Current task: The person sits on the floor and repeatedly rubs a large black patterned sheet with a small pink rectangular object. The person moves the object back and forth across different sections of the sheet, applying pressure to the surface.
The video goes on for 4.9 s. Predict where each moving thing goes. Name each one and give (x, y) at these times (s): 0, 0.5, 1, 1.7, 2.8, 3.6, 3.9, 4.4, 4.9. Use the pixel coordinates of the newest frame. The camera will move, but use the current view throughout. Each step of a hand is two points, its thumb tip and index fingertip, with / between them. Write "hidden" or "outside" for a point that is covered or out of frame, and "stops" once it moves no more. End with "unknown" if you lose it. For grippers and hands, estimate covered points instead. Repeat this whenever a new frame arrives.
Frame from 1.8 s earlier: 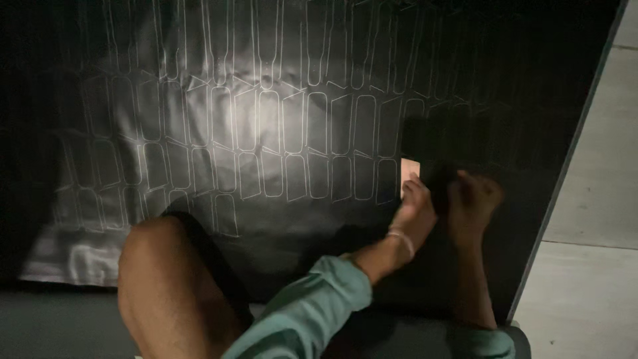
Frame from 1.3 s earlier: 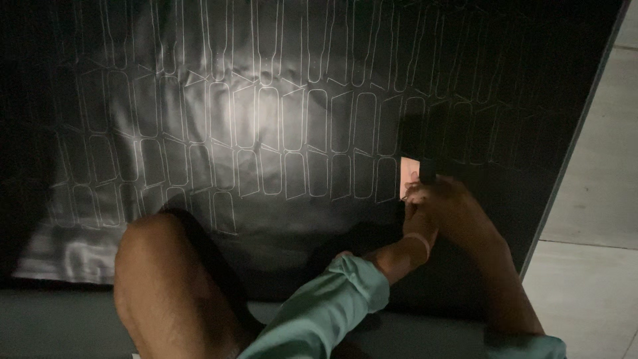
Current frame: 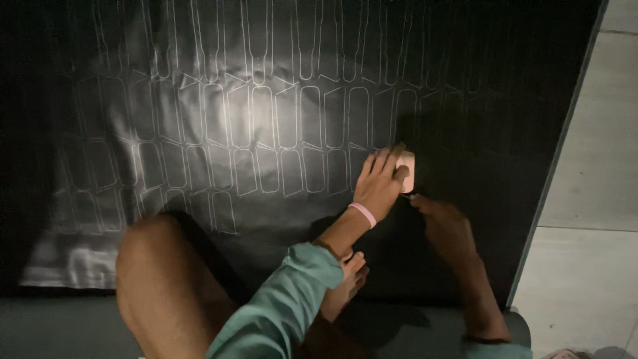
small pink pattern template: (406, 173) (429, 163) (436, 185) (436, 185) (380, 184) (379, 180) stops
thin silver marking pen: (410, 196) hidden hidden hidden hidden hidden hidden hidden (384, 156)
left hand: (397, 182)/(401, 170) (415, 177)/(421, 163) (388, 218)/(391, 194) (325, 255)/(328, 247) (351, 194)/(369, 178) (352, 190)/(370, 174) (373, 195)/(372, 176) (377, 197)/(388, 181) (383, 197)/(390, 181)
right hand: (428, 209)/(417, 201) (457, 224)/(446, 210) (485, 268)/(481, 261) (441, 230)/(453, 210) (383, 206)/(391, 183) (383, 203)/(392, 180) (385, 205)/(393, 180) (394, 201)/(380, 194) (399, 166)/(389, 163)

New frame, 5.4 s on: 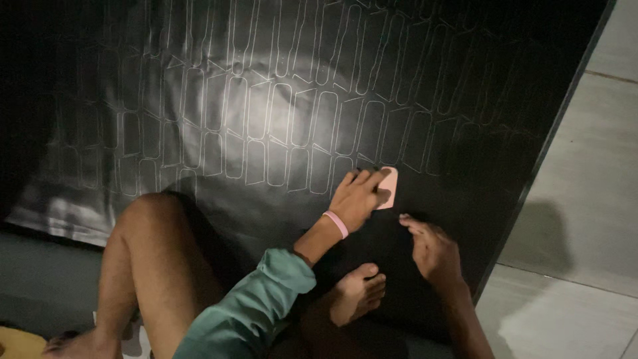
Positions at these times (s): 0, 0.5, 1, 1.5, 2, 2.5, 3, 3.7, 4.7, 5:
small pink pattern template: (388, 187) (386, 191) (406, 192) (405, 190) (405, 190) (405, 191) (405, 191) (407, 191) (428, 199) (427, 197)
thin silver marking pen: (403, 215) (402, 213) hidden hidden hidden hidden (413, 169) (412, 217) hidden hidden
left hand: (372, 202)/(382, 199) (379, 195)/(387, 183) (398, 211)/(399, 201) (382, 202)/(397, 187) (390, 202)/(397, 186) (404, 217)/(412, 205) (403, 204)/(416, 192) (400, 199)/(404, 192) (413, 212)/(417, 201) (400, 204)/(418, 189)
right hand: (415, 230)/(403, 219) (424, 233)/(413, 223) (407, 219)/(421, 197) (405, 216)/(417, 195) (404, 216)/(416, 195) (424, 214)/(411, 208) (413, 188)/(416, 177) (431, 230)/(419, 222) (426, 223)/(441, 200) (424, 221)/(439, 199)

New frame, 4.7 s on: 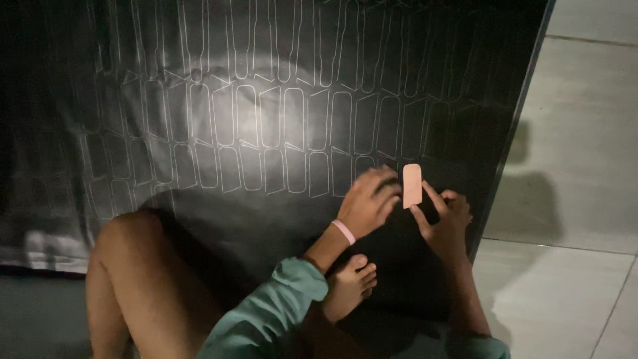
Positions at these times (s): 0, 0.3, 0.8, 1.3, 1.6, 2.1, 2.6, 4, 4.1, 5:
small pink pattern template: (412, 185) (410, 184) (410, 183) (409, 177) (407, 182) (408, 183) (411, 178) (435, 184) stops
thin silver marking pen: hidden hidden hidden hidden (405, 202) (414, 165) (428, 191) hidden hidden hidden
left hand: (396, 201)/(399, 190) (383, 195)/(399, 178) (381, 196)/(401, 178) (412, 204)/(414, 183) (403, 204)/(411, 189) (408, 204)/(418, 190) (406, 202)/(410, 198) (416, 196)/(421, 181) (411, 193)/(423, 176) (410, 194)/(425, 177)
right hand: (411, 211)/(424, 186) (410, 208)/(422, 185) (407, 209)/(421, 186) (446, 189)/(456, 177) (415, 214)/(409, 208) (434, 173)/(421, 171) (445, 204)/(431, 195) (436, 209)/(448, 187) stops

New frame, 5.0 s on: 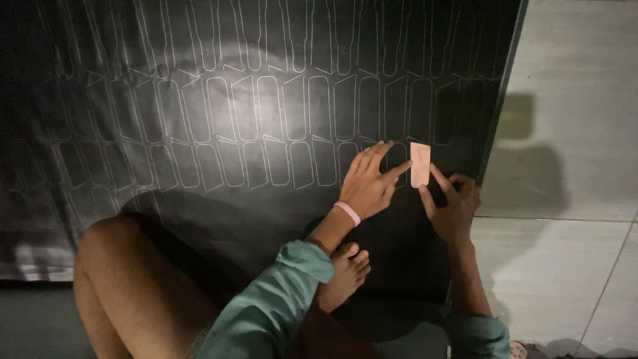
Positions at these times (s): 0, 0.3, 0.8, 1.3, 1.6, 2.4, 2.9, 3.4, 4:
small pink pattern template: (420, 165) (420, 162) (415, 164) (418, 168) (420, 160) (420, 167) (441, 170) stops
thin silver marking pen: hidden hidden (416, 184) (420, 149) (441, 153) (432, 191) hidden hidden hidden
left hand: (395, 181)/(409, 162) (416, 182)/(418, 161) (415, 191)/(425, 179) (420, 190)/(428, 176) (429, 186)/(428, 176) (409, 176)/(415, 166) (437, 212)/(441, 197) (417, 186)/(428, 166) (416, 187)/(430, 167)
right hand: (422, 189)/(435, 169) (421, 191)/(435, 169) (435, 201)/(420, 195) (435, 160)/(429, 154) (461, 160)/(453, 155) (455, 206)/(442, 199) (454, 199)/(464, 184) (437, 196)/(450, 173) (437, 194)/(451, 173)

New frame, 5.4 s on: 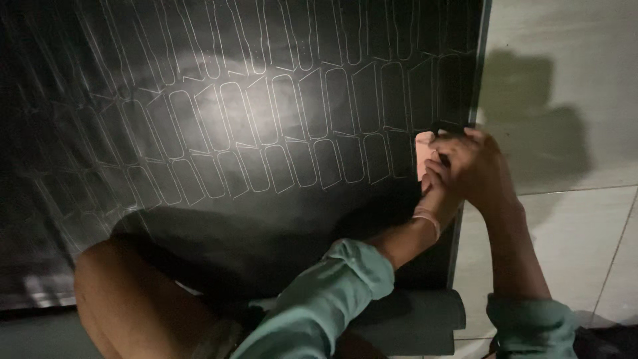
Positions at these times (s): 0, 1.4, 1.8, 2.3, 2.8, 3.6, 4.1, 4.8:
small pink pattern template: (425, 156) (449, 146) (452, 146) (452, 145) (455, 144) (453, 143) (447, 145) (443, 147)
thin silver marking pen: (433, 140) hidden hidden hidden hidden hidden hidden (453, 136)
left hand: (434, 184)/(440, 171) (446, 197)/(449, 175) (432, 169)/(442, 141) (430, 168)/(442, 140) (431, 169)/(443, 140) (435, 166)/(445, 139) (448, 167)/(457, 151) (453, 174)/(460, 166)
right hand: (428, 165)/(437, 152) (458, 181)/(472, 175) (445, 173)/(463, 166) (446, 172)/(463, 170) (447, 172)/(463, 168) (446, 170)/(463, 167) (521, 165)/(517, 153) (457, 158)/(455, 145)

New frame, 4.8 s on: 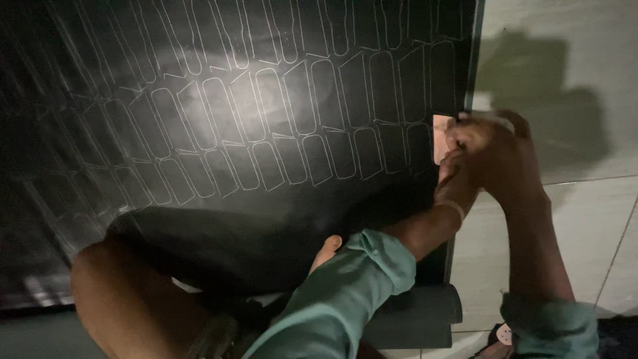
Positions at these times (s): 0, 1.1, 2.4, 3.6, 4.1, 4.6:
small pink pattern template: (442, 139) (444, 133) (200, 249) (181, 270) stops
thin silver marking pen: (449, 127) (463, 164) hidden hidden hidden hidden
left hand: (453, 167)/(460, 157) (429, 153)/(444, 138) (226, 245)/(215, 240) (188, 238)/(170, 230) (155, 201)/(141, 175) (199, 202)/(196, 180)
right hand: (454, 150)/(451, 136) (488, 173)/(471, 163) (293, 261)/(290, 246) (342, 221)/(342, 202) (344, 220)/(349, 200) (305, 230)/(301, 211)

